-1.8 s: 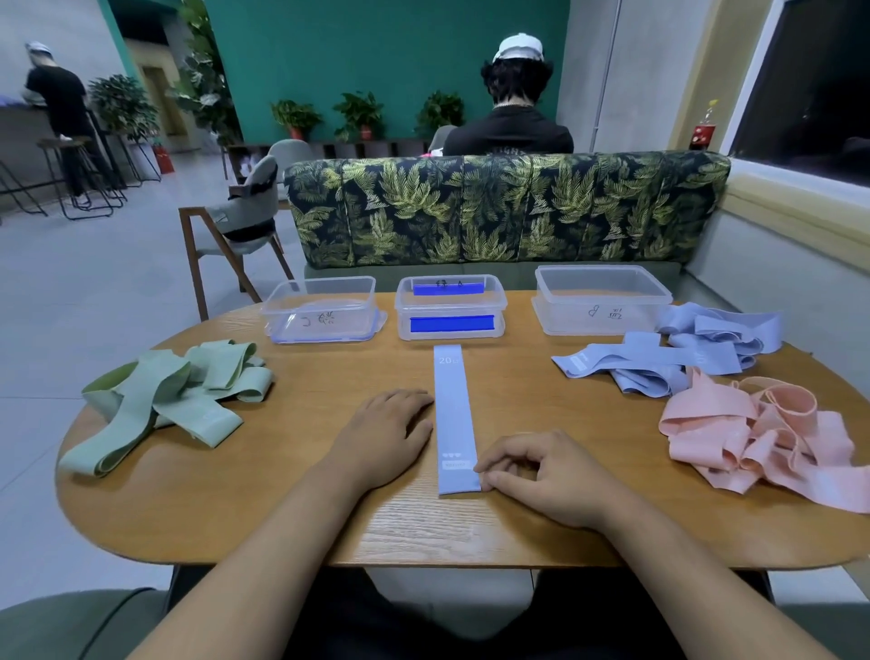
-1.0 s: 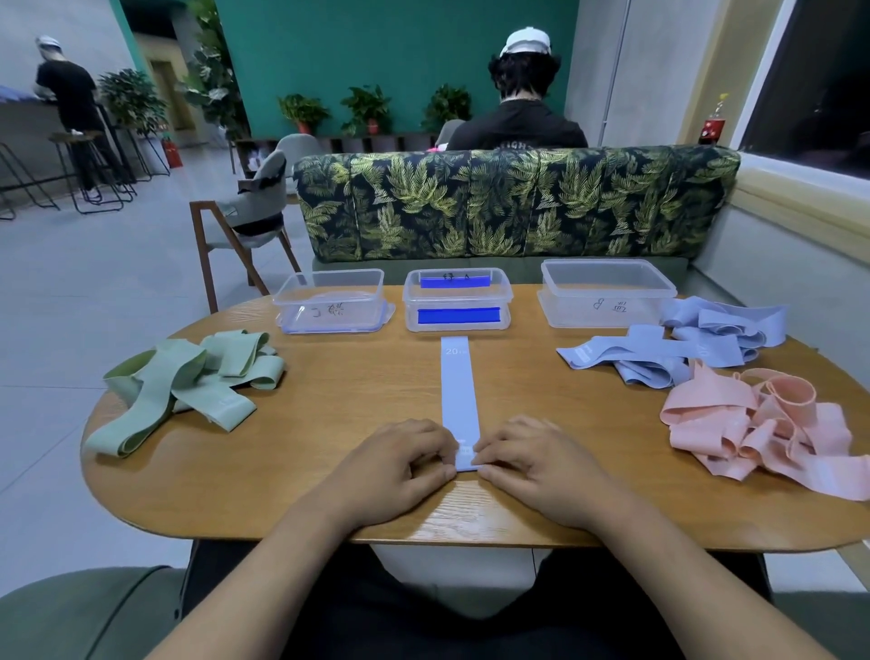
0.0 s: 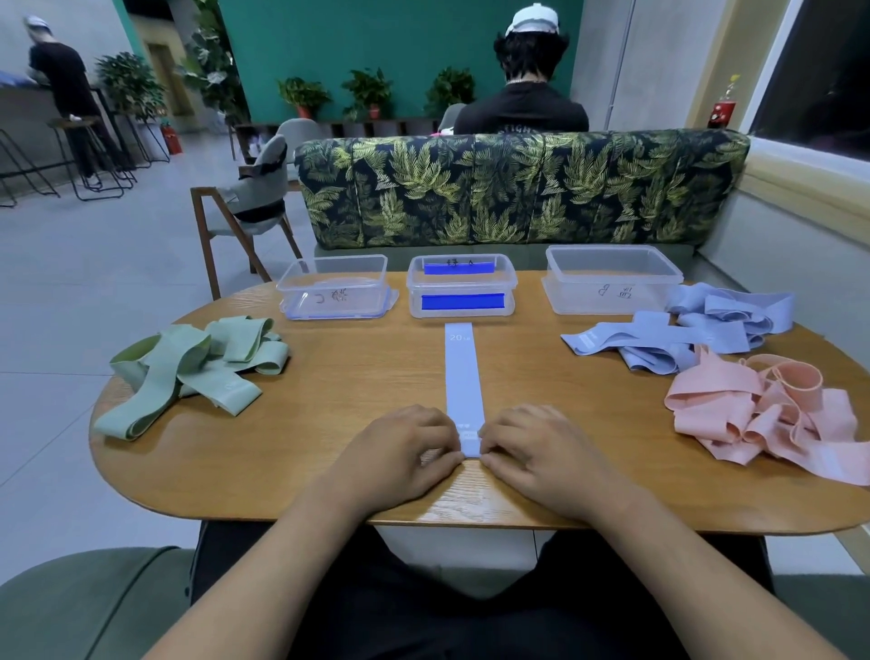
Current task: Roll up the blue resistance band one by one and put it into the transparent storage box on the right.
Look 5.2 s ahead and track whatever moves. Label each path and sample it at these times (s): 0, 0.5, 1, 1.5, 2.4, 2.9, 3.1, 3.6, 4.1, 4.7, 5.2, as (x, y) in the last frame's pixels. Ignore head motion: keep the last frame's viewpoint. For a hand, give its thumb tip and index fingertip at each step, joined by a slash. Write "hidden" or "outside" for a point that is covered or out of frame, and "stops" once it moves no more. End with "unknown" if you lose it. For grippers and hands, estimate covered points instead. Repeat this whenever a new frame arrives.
blue resistance band: (464, 388) (463, 389) (463, 388) (463, 388) (463, 385) (463, 385) (463, 384) (463, 379) (461, 376) (462, 377) (463, 370)
left hand: (462, 453)/(456, 452) (458, 455)/(454, 456) (459, 452)/(461, 450) (467, 447)/(457, 451) (460, 442)/(465, 442) (459, 442)/(459, 436) (459, 443)/(461, 431) (452, 439)/(464, 428) (440, 420)/(456, 411) (460, 389)/(473, 380) (448, 378)/(467, 371)
right hand: (485, 456)/(487, 454) (481, 455)/(475, 455) (477, 453)/(470, 453) (475, 451)/(476, 456) (481, 445)/(472, 442) (482, 441)/(472, 437) (492, 443)/(472, 438) (494, 435)/(469, 426) (491, 434)/(467, 422) (478, 421)/(470, 420) (475, 406)/(464, 396)

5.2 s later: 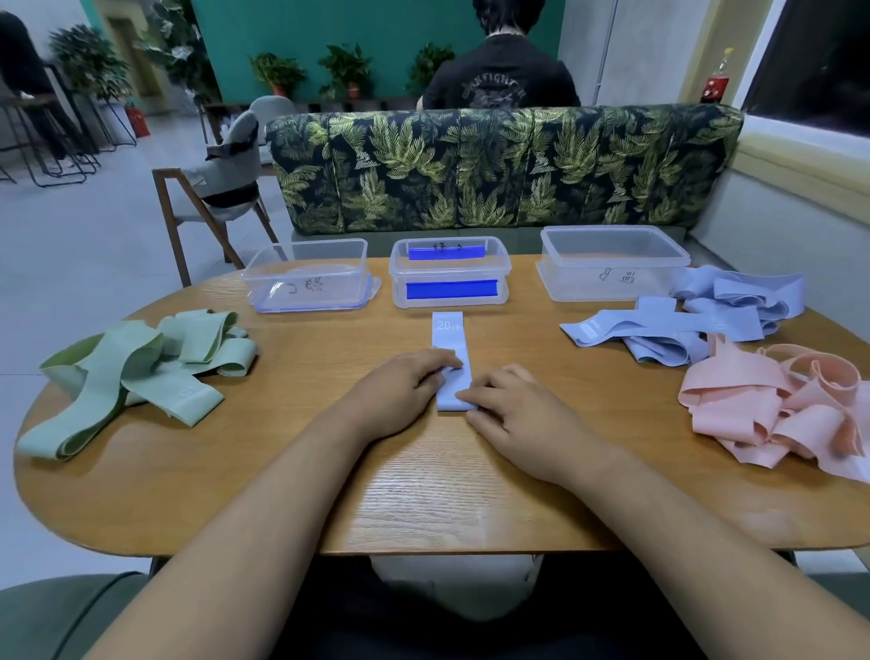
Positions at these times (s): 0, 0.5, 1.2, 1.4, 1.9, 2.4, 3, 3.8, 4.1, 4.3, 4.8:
blue resistance band: (454, 365) (452, 360) (451, 353) (450, 351) (449, 346) (448, 336) (449, 331) (450, 323) stops
left hand: (437, 375)/(459, 365) (435, 375)/(457, 368) (439, 337)/(445, 333) (438, 337)/(444, 329) (439, 337)/(443, 327) (449, 352)/(448, 321) (440, 330)/(445, 325) (444, 323)/(447, 316) (437, 323)/(434, 323) (423, 328)/(434, 321) (436, 331)/(438, 322)
right hand: (469, 407)/(456, 395) (467, 395)/(464, 395) (468, 380)/(453, 379) (470, 378)/(463, 373) (466, 381)/(460, 368) (463, 355)/(447, 355) (471, 360)/(463, 346) (478, 347)/(459, 339) (477, 348)/(457, 336) (474, 343)/(455, 330) (460, 333)/(452, 322)

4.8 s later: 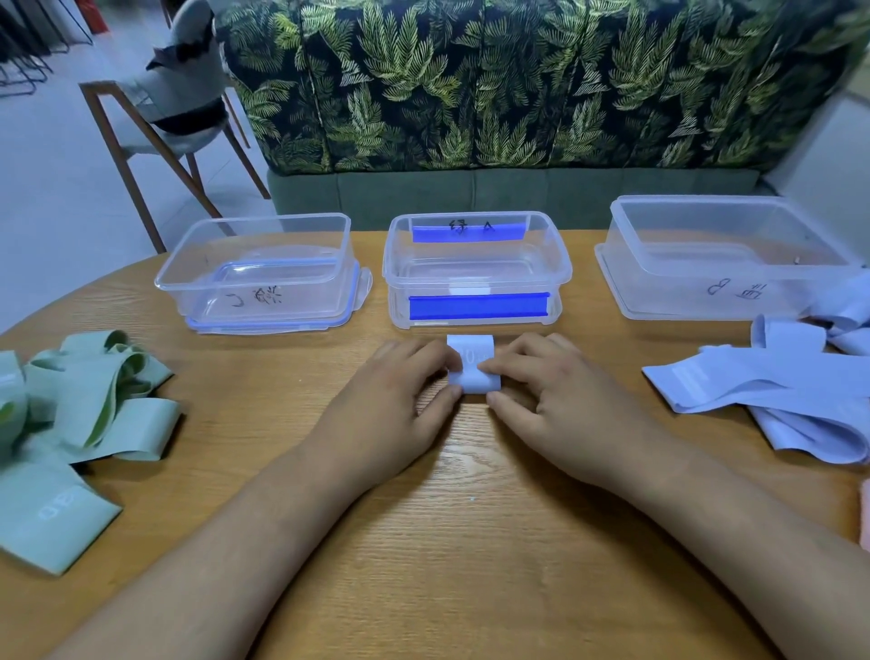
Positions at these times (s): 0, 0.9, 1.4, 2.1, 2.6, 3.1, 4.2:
blue resistance band: (473, 366) (471, 350) (472, 345) (509, 353) (498, 372) (502, 383) (736, 217)
left hand: (456, 389)/(458, 372) (456, 374)/(457, 344) (464, 352)/(460, 335) (482, 377)/(493, 334) (497, 398)/(495, 334) (505, 407)/(509, 347) (666, 312)/(657, 256)
right hand: (494, 392)/(479, 366) (505, 378)/(487, 337) (508, 377)/(486, 343) (521, 358)/(510, 329) (511, 362)/(483, 356) (502, 383)/(493, 367) (743, 219)/(754, 213)

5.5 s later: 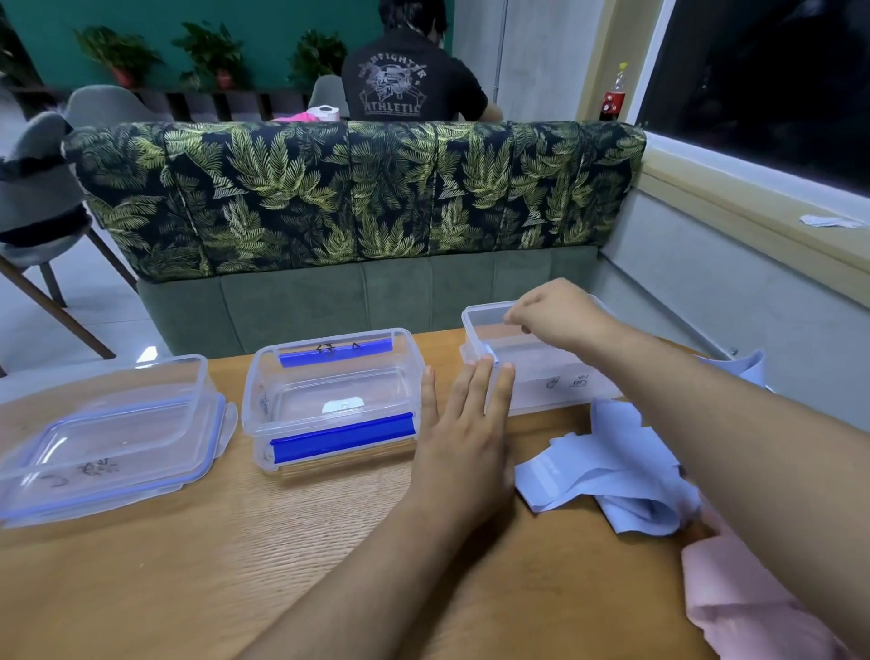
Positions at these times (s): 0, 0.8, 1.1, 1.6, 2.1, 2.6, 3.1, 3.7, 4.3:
blue resistance band: (614, 460) (562, 478) (477, 528) (410, 573) (409, 618) (411, 622) outside outside outside
left hand: (497, 437)/(498, 371) (493, 509)/(472, 504) (388, 609)/(360, 620) outside outside outside outside outside outside
right hand: (515, 318)/(519, 328) (516, 483)/(504, 487) (488, 533)/(477, 543) (476, 560)/(451, 527) (441, 589)/(421, 527) (452, 649)/(423, 588) outside outside outside

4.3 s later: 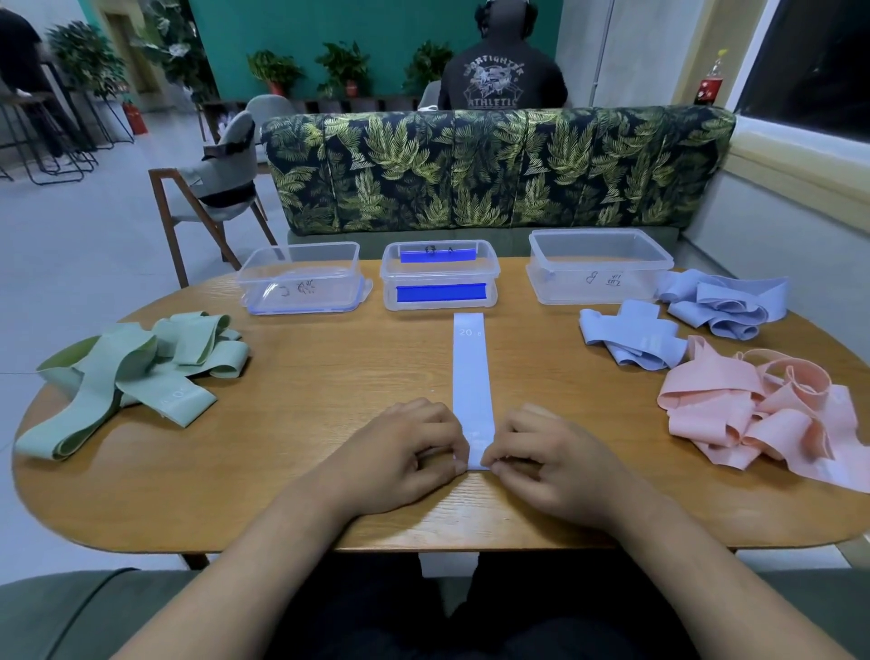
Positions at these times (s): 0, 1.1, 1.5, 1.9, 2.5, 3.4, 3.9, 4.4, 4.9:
left hand: (464, 464)/(464, 461) (466, 461)/(468, 461) (466, 458)/(468, 453) (465, 449)/(471, 437) (466, 458)/(469, 439) (461, 452)/(473, 434) (464, 463)/(469, 463) (472, 464)/(465, 463) (471, 461)/(477, 457)

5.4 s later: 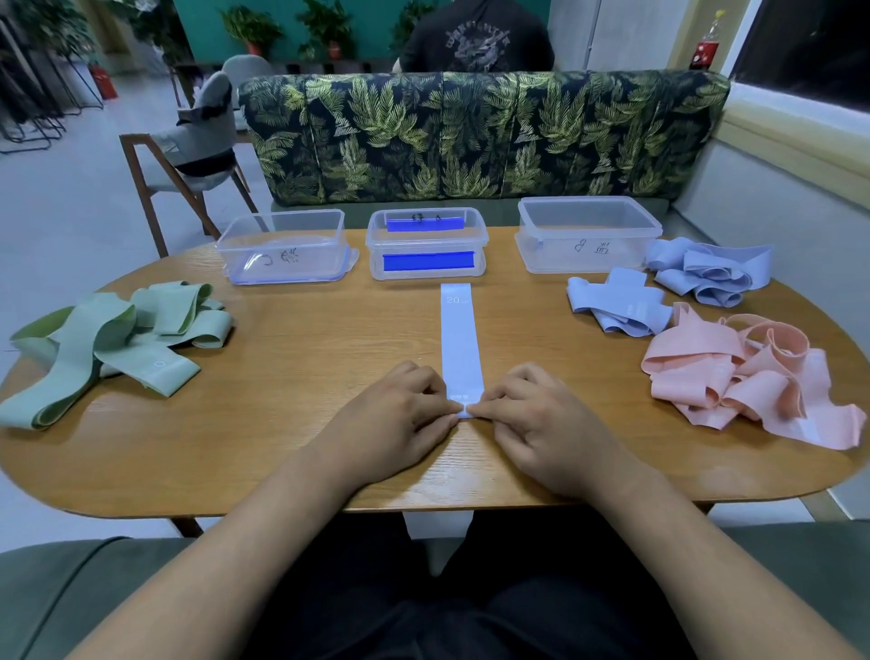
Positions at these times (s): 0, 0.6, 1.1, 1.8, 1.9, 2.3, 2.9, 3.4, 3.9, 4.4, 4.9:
blue resistance band: (461, 351) (461, 349) (461, 344) (461, 337) (461, 336) (460, 333) (460, 332) (460, 328) (457, 318) (458, 309) (457, 305)
left hand: (458, 418)/(468, 410) (445, 413)/(462, 404) (435, 396)/(454, 385) (452, 372)/(458, 365) (453, 376)/(454, 370) (452, 373)/(454, 367) (421, 367)/(451, 357) (452, 348)/(458, 344) (444, 340)/(463, 325) (444, 348)/(449, 339) (445, 329)/(446, 332)
right hand: (501, 419)/(467, 411) (497, 415)/(469, 402) (500, 416)/(470, 404) (494, 401)/(466, 386) (492, 396)/(465, 382) (496, 406)/(462, 386) (491, 397)/(458, 371) (489, 379)/(464, 369) (472, 354)/(459, 347) (474, 346)/(465, 321) (471, 342)/(478, 331)

